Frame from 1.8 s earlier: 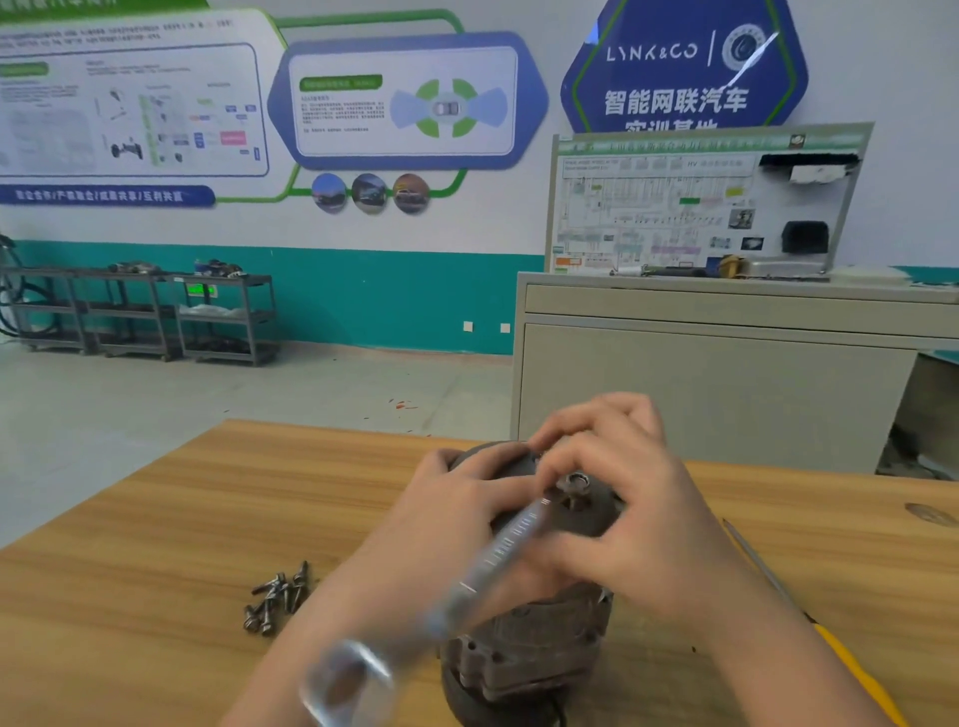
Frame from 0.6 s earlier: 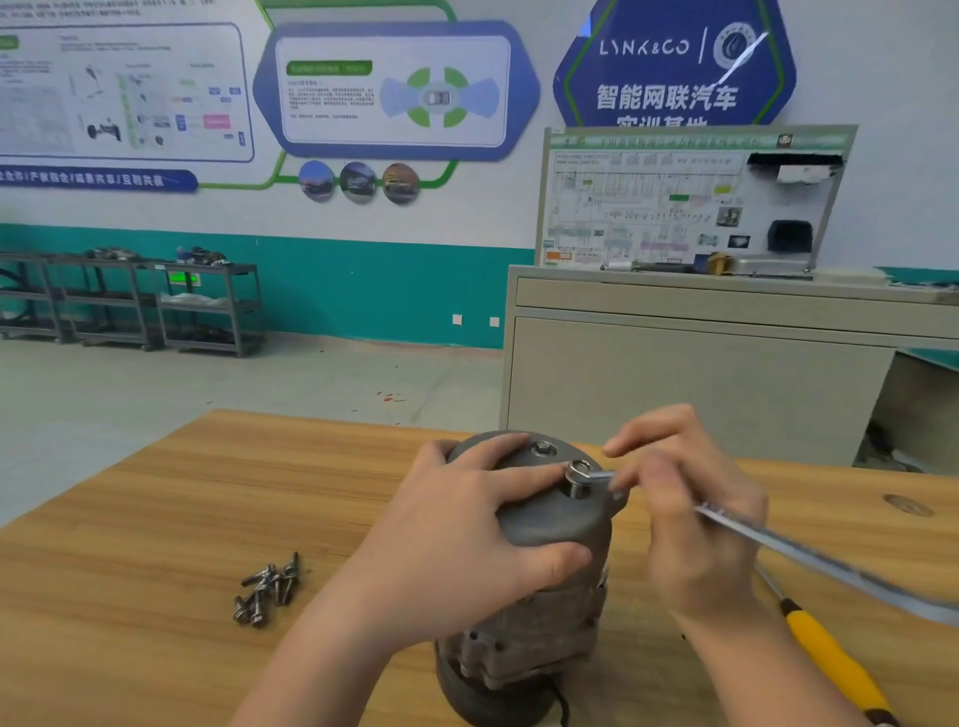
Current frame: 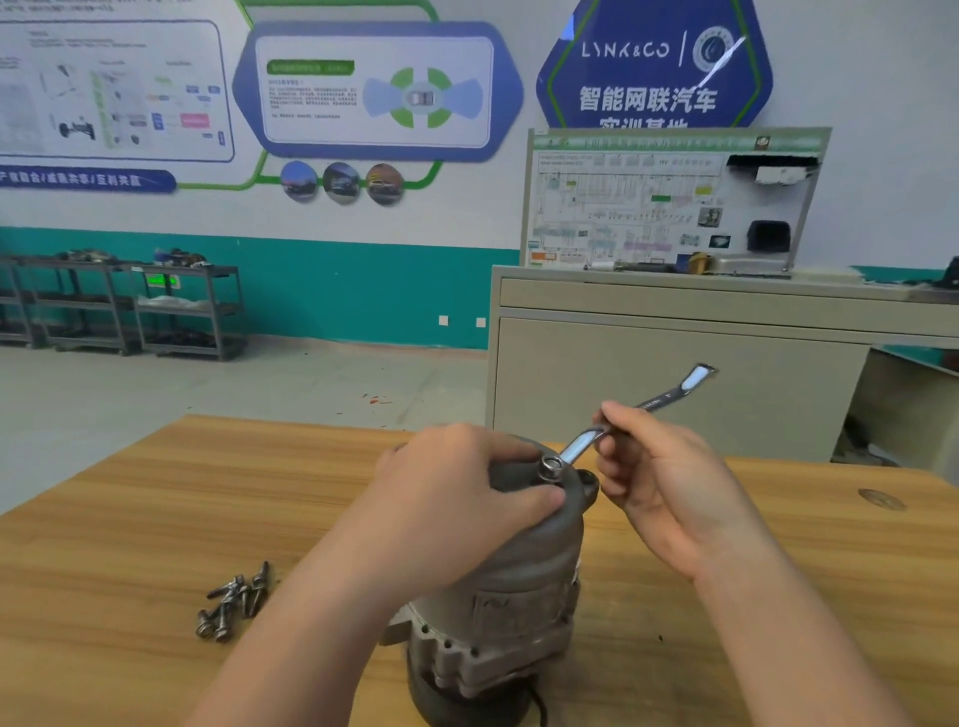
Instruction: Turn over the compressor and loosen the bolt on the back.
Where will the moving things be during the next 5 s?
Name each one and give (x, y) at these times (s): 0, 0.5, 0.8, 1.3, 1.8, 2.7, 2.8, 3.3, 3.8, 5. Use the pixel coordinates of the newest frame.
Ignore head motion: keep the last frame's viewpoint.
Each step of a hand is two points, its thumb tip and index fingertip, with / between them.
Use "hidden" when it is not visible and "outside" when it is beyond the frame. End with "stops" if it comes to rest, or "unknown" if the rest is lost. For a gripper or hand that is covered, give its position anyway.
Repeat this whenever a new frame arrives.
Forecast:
silver offset ring wrench: (629, 415) (673, 413) (654, 433) (648, 435) (724, 426) (516, 397) (471, 407) (701, 586) (559, 410) (691, 557)
steel bolt with washer: (551, 472) (550, 470) (550, 469) (548, 467) (552, 470) (537, 494) (543, 471) (540, 492) (548, 480) (556, 465)
left hand: (571, 484)/(564, 446) (564, 472)/(559, 453) (563, 468)/(565, 439) (586, 488)/(555, 430) (565, 481)/(560, 458) (527, 534)/(474, 413) (449, 487)/(426, 411) (481, 570)/(425, 432) (482, 577)/(443, 455) (571, 471)/(561, 471)
right hand: (594, 409)/(588, 425) (616, 395)/(629, 413) (615, 408)/(620, 429) (614, 411)/(619, 429) (634, 402)/(646, 448) (506, 417)/(510, 408) (486, 437)/(484, 414) (587, 465)/(556, 516) (536, 395)/(520, 428) (564, 458)/(558, 473)

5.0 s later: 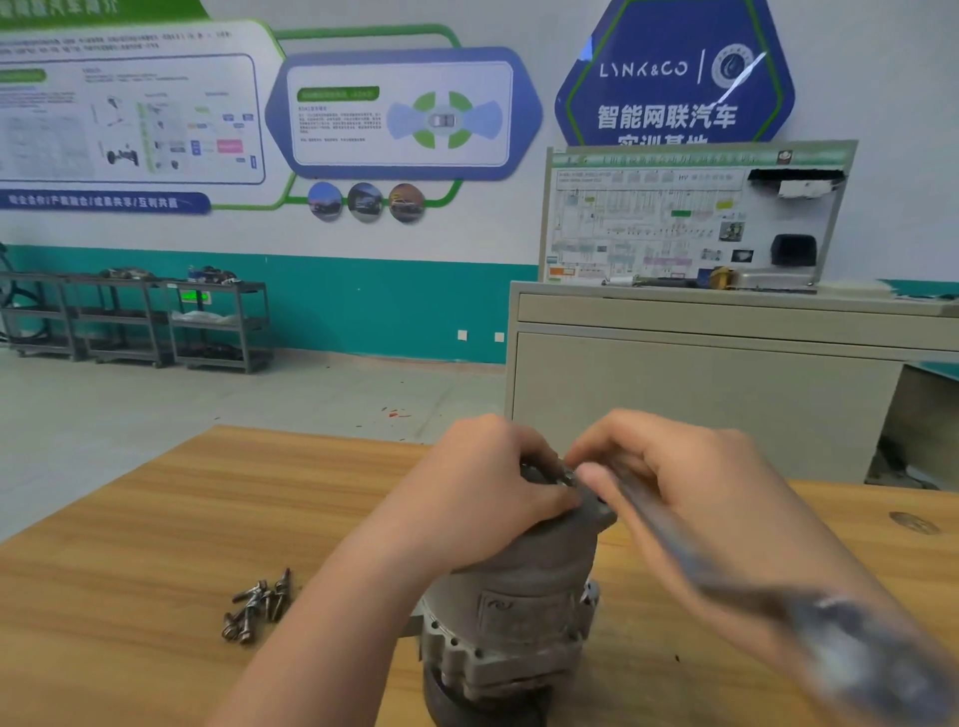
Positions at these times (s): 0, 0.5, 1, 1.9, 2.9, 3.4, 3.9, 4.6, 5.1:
silver offset ring wrench: (697, 570) (732, 458) (703, 488) (661, 615) (736, 512) (575, 451) (399, 386) (687, 482) (376, 410)
steel bolt with washer: (566, 478) (316, 444) (231, 595) stops
steel bolt with washer: (483, 507) (483, 507) (483, 507) (483, 507) (540, 512) (520, 514) (533, 506) (552, 495) (548, 502)
left hand: (582, 484)/(572, 484) (318, 409)/(322, 419) (234, 581)/(225, 591) (379, 459)/(403, 440) (533, 537)/(459, 445) (492, 542)/(456, 465) (534, 613)/(468, 475) (498, 621)/(438, 488) (490, 614)/(436, 481)
right hand: (574, 470)/(567, 485) (557, 440)/(568, 458) (545, 452)/(551, 451) (491, 519)/(510, 525) (719, 445)/(705, 459) (562, 414)/(559, 409) (412, 410)/(401, 398) (687, 457)/(659, 481) (379, 421)/(407, 433)

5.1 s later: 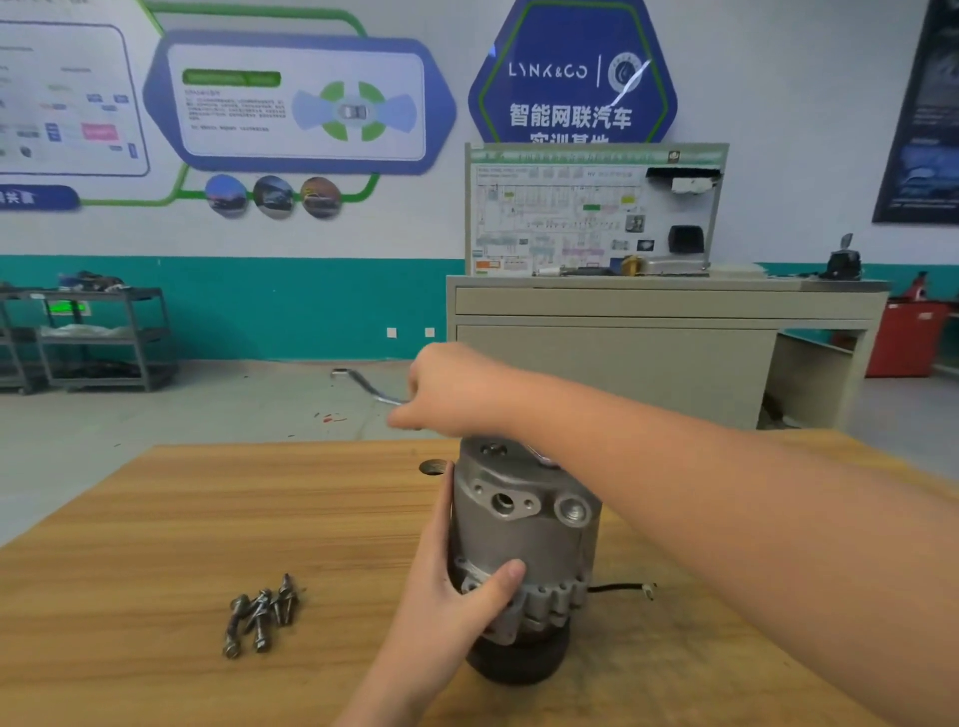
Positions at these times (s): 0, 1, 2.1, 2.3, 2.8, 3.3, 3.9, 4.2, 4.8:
silver offset ring wrench: (393, 400) (512, 408) (545, 411) (486, 409) (679, 556) (548, 405) (583, 565) (709, 441) (416, 480)
gray metal compressor: (524, 547) (537, 534) (539, 532) (537, 533) (527, 542) (537, 535) (510, 549) (536, 542) (509, 556)
steel bolt with washer: (552, 466) (545, 479) (538, 475) (543, 475) (585, 454) (549, 465) (558, 462) stops
left hand: (529, 563)/(457, 460) (547, 578)/(458, 465) (543, 576)/(463, 473) (543, 572)/(465, 469) (536, 575)/(460, 480) (540, 576)/(460, 470) (532, 568)/(454, 472) (540, 575)/(454, 470) (524, 570)/(450, 476)
right hand: (395, 411)/(426, 419) (476, 390)/(502, 404) (530, 390)/(540, 406) (456, 392)/(484, 412) (581, 517)/(600, 535) (529, 399)/(547, 412) (519, 494)/(536, 503) (619, 443)/(607, 448) (463, 467)/(491, 466)

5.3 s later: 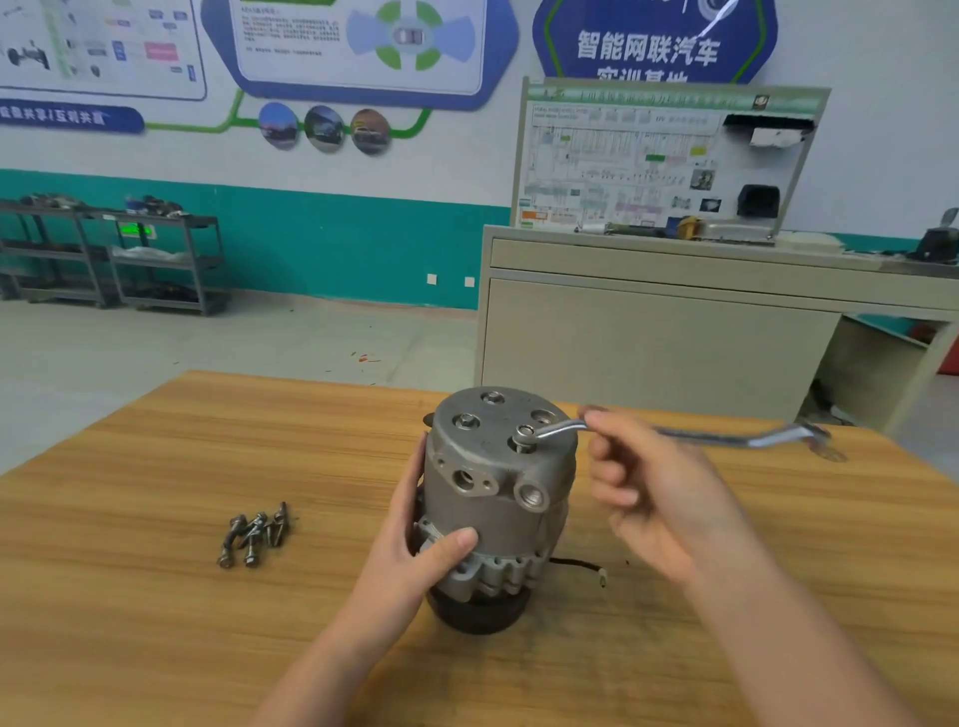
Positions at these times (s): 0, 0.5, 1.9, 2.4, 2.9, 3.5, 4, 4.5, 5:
silver offset ring wrench: (674, 435) (380, 397) (408, 493) (630, 399) (379, 393) (634, 398) (385, 385) (699, 452) (478, 362)
right hand: (576, 419)/(571, 421) (409, 418)/(427, 416) (427, 481)/(445, 456) (588, 387)/(591, 412) (391, 401)/(408, 403) (609, 397)/(588, 400) (405, 384)/(404, 387) (631, 431)/(601, 450) (468, 365)/(479, 381)

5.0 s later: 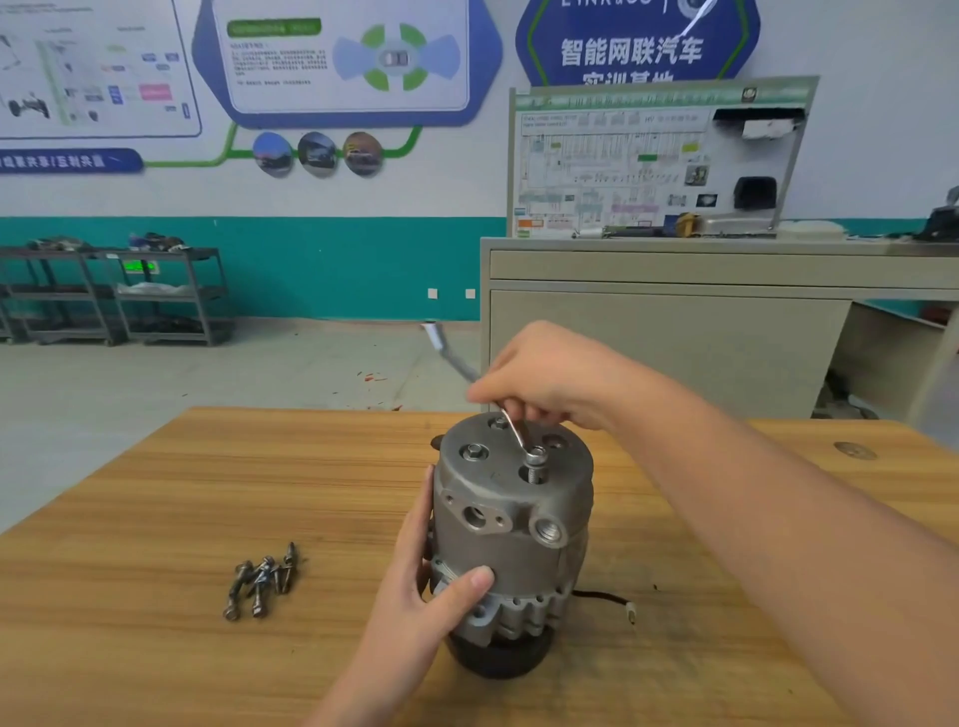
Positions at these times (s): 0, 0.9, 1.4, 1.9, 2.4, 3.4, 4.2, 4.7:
silver offset ring wrench: (482, 388) (608, 406) (515, 395) (384, 408) (616, 387) (625, 522) (711, 520) (704, 453)
steel bolt with washer: (535, 465) (537, 467) (526, 469) (497, 436) (460, 395) hidden (233, 564) (233, 564)
steel bolt with washer: (474, 451) (474, 451) (474, 451) (474, 451) (474, 451) (474, 451) (528, 487) (557, 437)
left hand: (494, 578)/(437, 465) (493, 588)/(443, 467) (558, 474)/(558, 457) (535, 499)/(529, 478) (442, 383)/(454, 385) (269, 505)/(262, 504) (454, 495)/(428, 451) (486, 468)/(480, 432)
right hand: (472, 392)/(484, 409) (566, 394)/(583, 411) (486, 398)/(512, 408) (410, 417)/(433, 416) (518, 387)/(499, 401) (514, 471)/(489, 470) (616, 463)/(601, 450) (630, 420)/(648, 409)

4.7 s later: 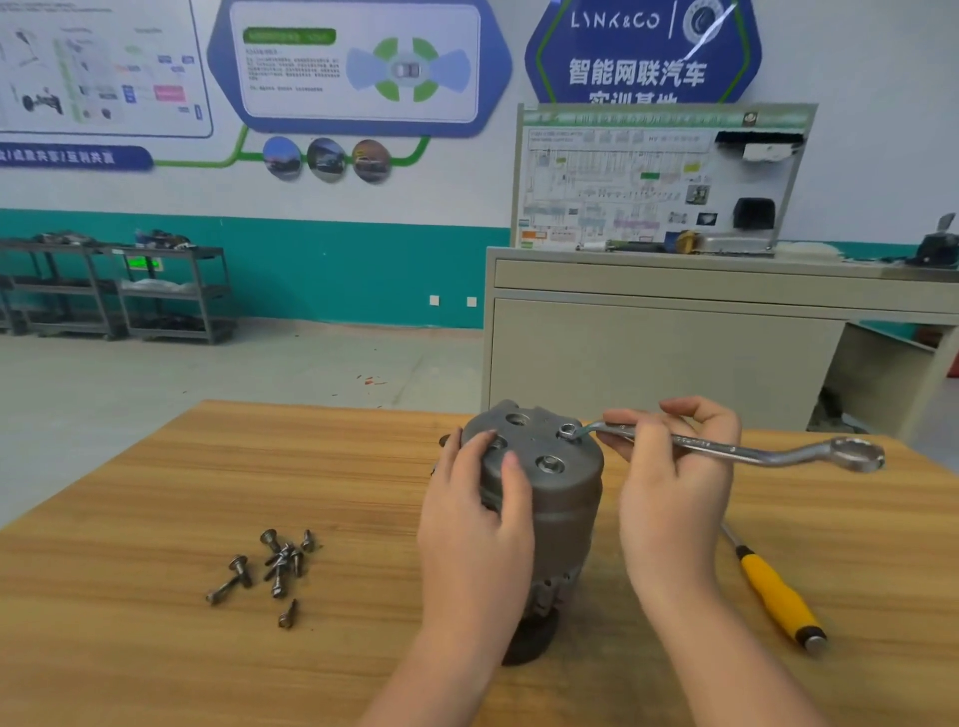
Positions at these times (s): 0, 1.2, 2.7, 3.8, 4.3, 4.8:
silver offset ring wrench: (712, 447) (673, 425) (480, 397) (464, 402) (735, 516) (543, 395)
steel bolt with washer: (571, 433) (567, 458) (568, 471) (575, 466) (569, 468) (577, 465)
left hand: (511, 456)/(502, 425) (440, 487)/(477, 450) (470, 521)/(481, 503) (456, 504)/(484, 527) (444, 494)/(478, 529) (450, 508)/(483, 522)
right hand: (643, 416)/(662, 405) (666, 410)/(646, 403) (449, 417)/(498, 422) (450, 411)/(475, 416) (703, 476)/(671, 491) (507, 373)/(528, 396)

